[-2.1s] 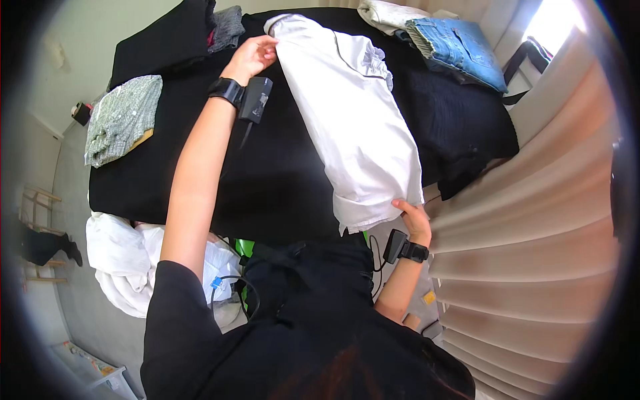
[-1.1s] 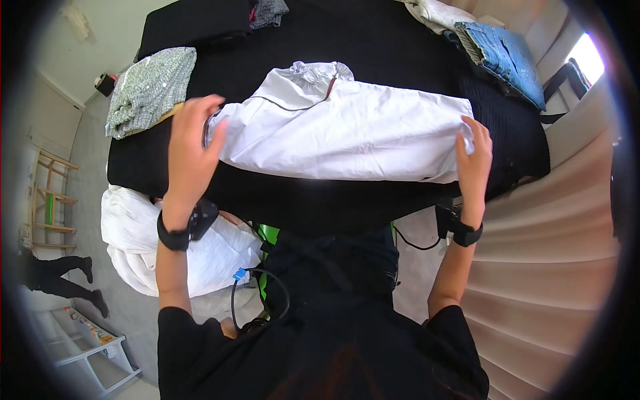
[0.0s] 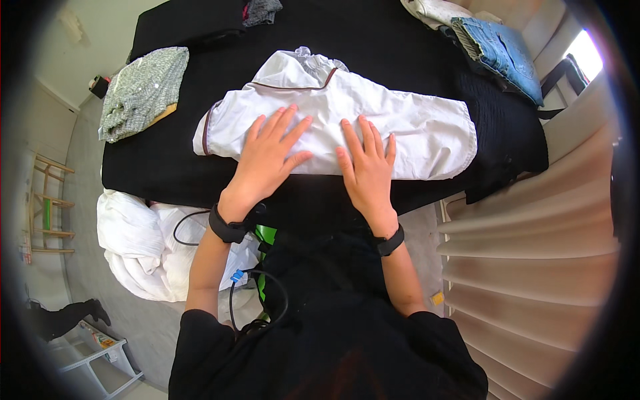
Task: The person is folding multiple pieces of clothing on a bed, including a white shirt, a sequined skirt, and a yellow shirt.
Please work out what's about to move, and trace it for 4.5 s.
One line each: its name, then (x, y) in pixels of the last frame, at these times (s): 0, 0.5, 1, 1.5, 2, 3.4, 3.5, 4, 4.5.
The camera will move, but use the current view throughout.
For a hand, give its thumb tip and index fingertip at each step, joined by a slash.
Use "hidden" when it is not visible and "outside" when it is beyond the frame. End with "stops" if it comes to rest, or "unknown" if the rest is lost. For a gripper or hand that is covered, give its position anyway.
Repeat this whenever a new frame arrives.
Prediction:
white polo shirt with brown trim: (335, 120) (336, 125) (336, 123) (345, 146) (332, 151) (336, 124) stops
left hand: (307, 152)/(308, 118) (270, 164)/(269, 118) (251, 173)/(259, 123) (231, 171)/(250, 148) (180, 106)/(179, 109) (267, 139)/(271, 117) stops
right hand: (343, 150)/(351, 124) (430, 165)/(438, 136) (432, 174)/(442, 152) (483, 181)/(489, 175) (520, 131)/(524, 119) (468, 84)/(464, 92) (471, 81)/(469, 87) (477, 102)/(471, 107) (488, 150)/(473, 166)

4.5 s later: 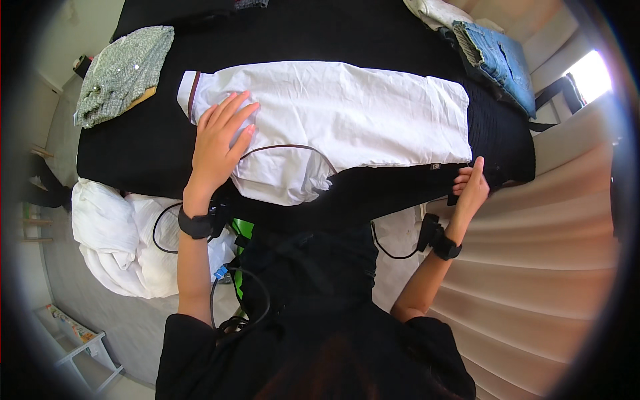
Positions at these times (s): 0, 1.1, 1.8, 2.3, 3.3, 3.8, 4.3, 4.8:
white polo shirt with brown trim: (325, 120) (336, 115) (269, 97) (271, 120) (275, 120) (273, 121) (392, 152) (476, 161)
left hand: (250, 131)/(256, 108) (305, 128)/(301, 72) (233, 116)/(204, 63) (242, 105)/(227, 67) (230, 183)/(235, 124) (221, 141)/(244, 130) (289, 120)/(300, 114) (439, 152)/(438, 103)
right hand: (478, 156)/(460, 171) (425, 143)/(455, 130) (261, 162)/(236, 135) (308, 168)/(317, 126) (347, 127)/(331, 102) (350, 165)/(326, 138) (428, 187)/(424, 174) (521, 169)/(513, 161)

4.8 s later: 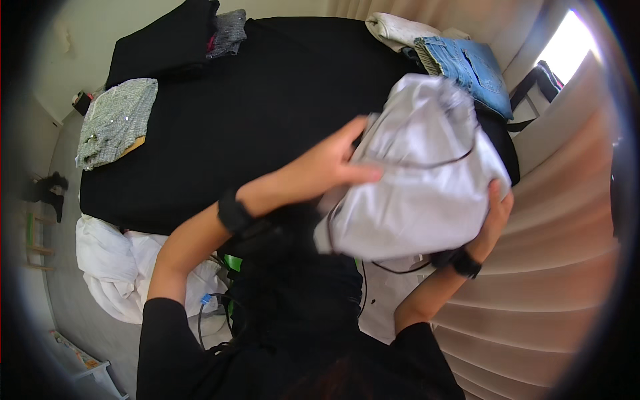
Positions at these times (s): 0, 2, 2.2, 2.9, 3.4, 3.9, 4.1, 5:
white polo shirt with brown trim: (420, 180) (442, 138) stops
green sequined tweed skirt: (117, 122) (114, 121) (114, 111) (273, 173) (266, 178) (273, 165) (272, 148) (274, 158)
left hand: (384, 177)/(387, 128) (86, 131)/(89, 132) (83, 121)/(84, 117) (226, 209)/(215, 179) (207, 178)/(231, 152) (213, 116)/(222, 117) (219, 78)/(226, 88) (222, 192)/(208, 157)
right hand: (495, 176)/(487, 169) (138, 113)/(144, 112) (143, 102)/(145, 99) (345, 178)/(342, 157) (359, 171)/(337, 142) (354, 93)/(344, 85) (340, 69)/(335, 69) (352, 171)/(357, 153)

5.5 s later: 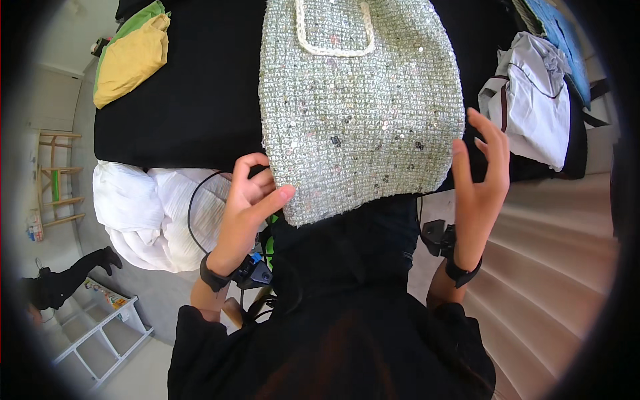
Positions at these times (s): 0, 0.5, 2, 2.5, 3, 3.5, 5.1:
left hand: (288, 189)/(271, 151) (315, 175)/(332, 140) (322, 172)/(331, 144) stops
right hand: (455, 144)/(469, 117) (356, 165)/(359, 134) (347, 154)/(352, 142) (347, 151)/(354, 145) (347, 149)/(355, 144) (346, 147)/(354, 144) (343, 147)/(350, 142)

